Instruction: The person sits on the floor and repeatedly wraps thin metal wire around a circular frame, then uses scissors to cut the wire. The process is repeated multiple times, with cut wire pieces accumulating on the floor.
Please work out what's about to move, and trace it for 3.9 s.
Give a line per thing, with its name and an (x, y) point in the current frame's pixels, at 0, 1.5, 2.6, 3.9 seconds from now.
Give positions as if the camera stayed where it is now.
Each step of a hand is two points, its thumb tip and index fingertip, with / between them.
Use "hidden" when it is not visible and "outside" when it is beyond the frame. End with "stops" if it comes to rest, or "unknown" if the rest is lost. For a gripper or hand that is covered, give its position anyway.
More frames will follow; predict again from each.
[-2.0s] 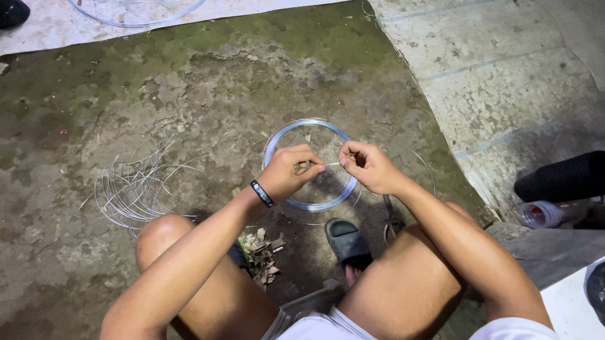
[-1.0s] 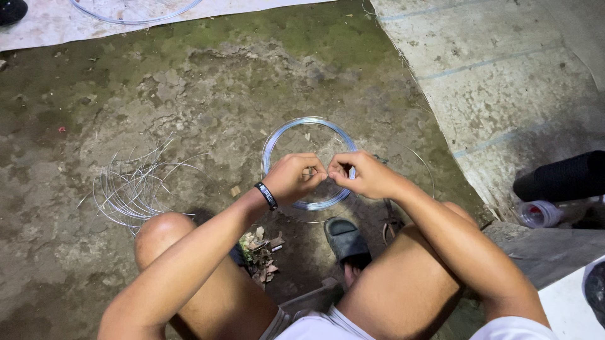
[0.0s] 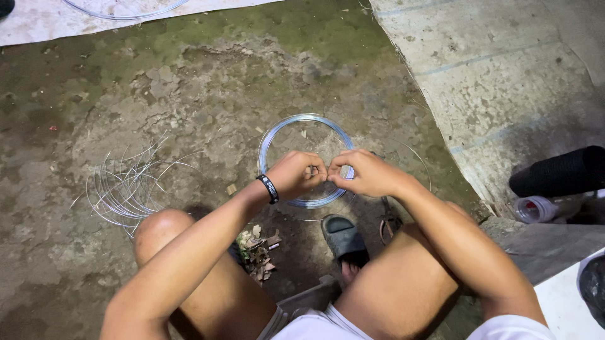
short curved wire piece: (328, 175) (323, 167) (298, 130) (288, 134)
left hand: (321, 177)/(322, 176) (315, 165)/(314, 147) (295, 128)/(296, 127) (290, 140)/(290, 141)
right hand: (333, 181)/(333, 176) (330, 170)/(330, 169) (310, 157)/(311, 160) (300, 171)/(301, 170)

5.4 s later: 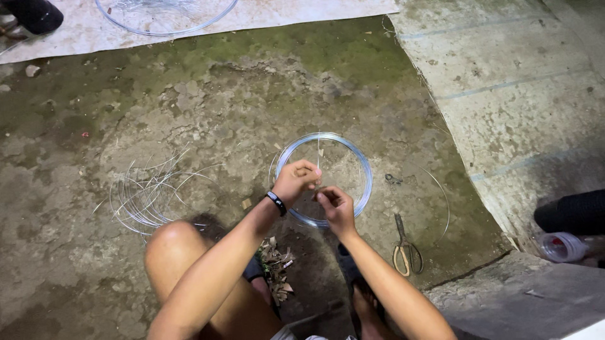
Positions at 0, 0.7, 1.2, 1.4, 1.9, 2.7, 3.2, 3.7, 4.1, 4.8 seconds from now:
metal scissors: (405, 246) (405, 246) (405, 246) (405, 246) (405, 246) (411, 245) (411, 245) (411, 243) (402, 177) (328, 212)
short curved wire piece: (319, 165) (321, 166) (319, 167) (320, 166) (320, 165) (327, 171) (332, 168) (326, 172) (321, 179) (306, 176)
left hand: (319, 173)/(317, 172) (319, 176)/(319, 171) (319, 174)/(319, 173) (318, 173)/(320, 172) (317, 173)/(318, 171) (315, 188)/(316, 188) (315, 190)/(316, 190) (313, 188)/(311, 189) (310, 189)/(309, 190) (297, 182)/(297, 183)
right hand: (319, 195)/(318, 195) (322, 192)/(320, 191) (320, 193)/(317, 192) (319, 193)/(316, 191) (318, 195)/(314, 192) (413, 267)/(425, 254) (411, 261)/(427, 250) (404, 250)/(417, 248) (409, 179)/(391, 175) (328, 236)/(320, 217)

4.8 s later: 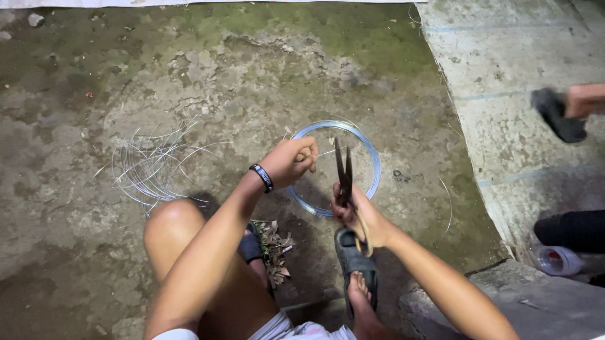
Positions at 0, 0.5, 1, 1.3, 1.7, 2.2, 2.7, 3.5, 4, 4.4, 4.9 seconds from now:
metal scissors: (347, 192) (341, 190) (339, 184) (340, 184) (339, 184) (340, 185) (340, 184) (340, 184) (355, 178) (364, 172) (366, 173)
short curved wire piece: (321, 154) (326, 160) (329, 168) (330, 169) (329, 170) (330, 170) (330, 169) (333, 170) (334, 170) (340, 175) (343, 176)
left hand: (311, 158)/(312, 159) (315, 164)/(316, 166) (324, 171)/(323, 174) (325, 173)/(325, 174) (326, 173)/(325, 175) (327, 171)/(327, 173) (330, 169)/(329, 172) (328, 170)/(330, 172) (333, 170)/(332, 172) (337, 174)/(337, 174) (340, 176)/(338, 178)
right hand: (341, 216)/(332, 197) (334, 203)/(328, 186) (332, 189)/(324, 183) (336, 195)/(327, 176) (335, 194)/(326, 177) (329, 193)/(325, 175) (328, 190)/(323, 175) (330, 197)/(326, 180) (341, 181)/(342, 179) (346, 174)/(347, 172) (348, 173)/(349, 174)

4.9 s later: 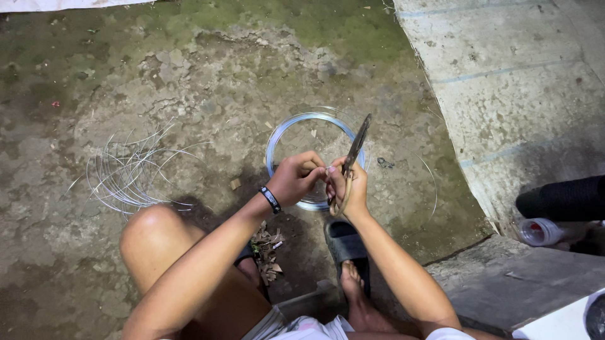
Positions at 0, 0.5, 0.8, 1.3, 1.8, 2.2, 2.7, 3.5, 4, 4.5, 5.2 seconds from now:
metal scissors: (349, 165) (353, 167) (334, 169) (323, 171) (359, 158) (383, 202) (387, 234) (385, 226) (384, 221) stops
short curved wire piece: (326, 170) (241, 102) (156, 127) (152, 169) (324, 170) (272, 126) (230, 114) (236, 110) (235, 112) (230, 104) (239, 104)
left hand: (323, 170)/(322, 172) (238, 113)/(240, 113) (155, 150)/(160, 139) (156, 183)/(157, 179) (326, 173)/(322, 176) (271, 136)/(276, 149) (233, 124)/(246, 140) (242, 128)/(256, 145) (240, 126)/(254, 143) (236, 120)/(250, 137) (244, 120)/(258, 137)
right hand: (331, 166)/(332, 167) (352, 160)/(355, 160) (345, 165)/(348, 165) (336, 172)/(340, 174) (350, 159)/(352, 162) (377, 201)/(382, 206) (384, 234)/(392, 226) (364, 168)/(368, 167) (369, 158)/(370, 157) (375, 154)/(378, 153) (382, 149)/(382, 149)

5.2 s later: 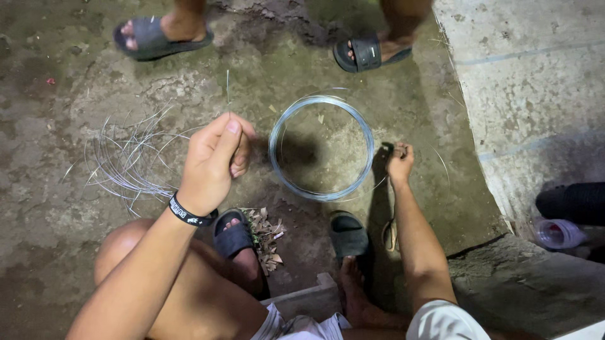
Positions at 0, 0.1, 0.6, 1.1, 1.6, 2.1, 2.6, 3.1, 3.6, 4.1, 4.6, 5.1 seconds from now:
short curved wire piece: (229, 102) (229, 101) (248, 99) (310, 106) (302, 70) (322, 87) (310, 77) (332, 93) (299, 85) (324, 92) (299, 83) (294, 82)
coil of silver wire: (321, 147) (320, 148) (322, 147) (329, 152) (329, 150) (331, 159) (323, 157) (330, 163) stops
left hand: (235, 122)/(252, 141) (236, 122)/(254, 141) (253, 115)/(267, 130) (315, 115)/(327, 115) (295, 62)/(309, 57) (302, 71)/(317, 67) (282, 58)/(297, 49) (318, 80)/(334, 76) (280, 63)/(294, 57) (310, 71)/(325, 67) (279, 59)/(294, 53) (270, 56)/(287, 52)
right hand: (398, 140)/(398, 140) (397, 143)/(399, 142) (394, 141)/(394, 139) (375, 129)/(369, 129) (358, 143)/(355, 143) (361, 137)/(358, 134) (370, 131)/(368, 132) (367, 130)/(365, 128) (356, 143)/(356, 147) (356, 139)/(355, 142) (356, 145)/(354, 151) (359, 145)/(358, 143)

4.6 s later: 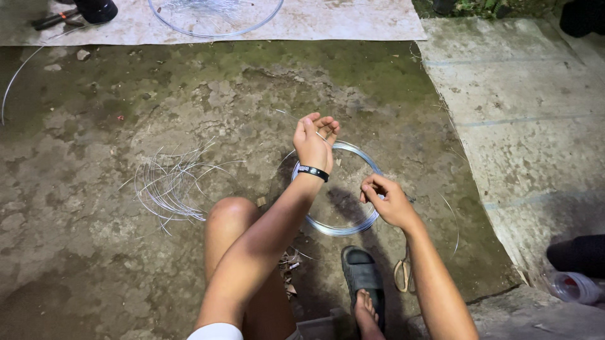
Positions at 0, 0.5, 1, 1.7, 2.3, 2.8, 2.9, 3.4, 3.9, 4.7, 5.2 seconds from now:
short curved wire piece: (320, 136) (315, 135) (354, 156) (357, 150) (358, 150) (358, 150) (358, 150) (355, 146) (355, 146) (361, 153) (373, 164)
left hand: (305, 119)/(317, 115) (299, 116)/(312, 114) (345, 138)/(357, 140) (355, 140)/(328, 120) (357, 140)/(333, 122) (355, 139)/(336, 126) (356, 140)/(339, 126) (344, 136)/(336, 124) (345, 137)/(338, 129) (353, 144)/(342, 130) (370, 162)/(364, 146)
right hand: (364, 187)/(362, 193) (366, 187)/(366, 187) (368, 179)/(365, 183) (376, 175)/(372, 177) (377, 176)/(371, 177) (377, 176)/(371, 175) (378, 174)/(373, 171) (379, 174)/(374, 170) (379, 177)/(377, 160) (377, 177)/(374, 164) (383, 174)/(378, 178)

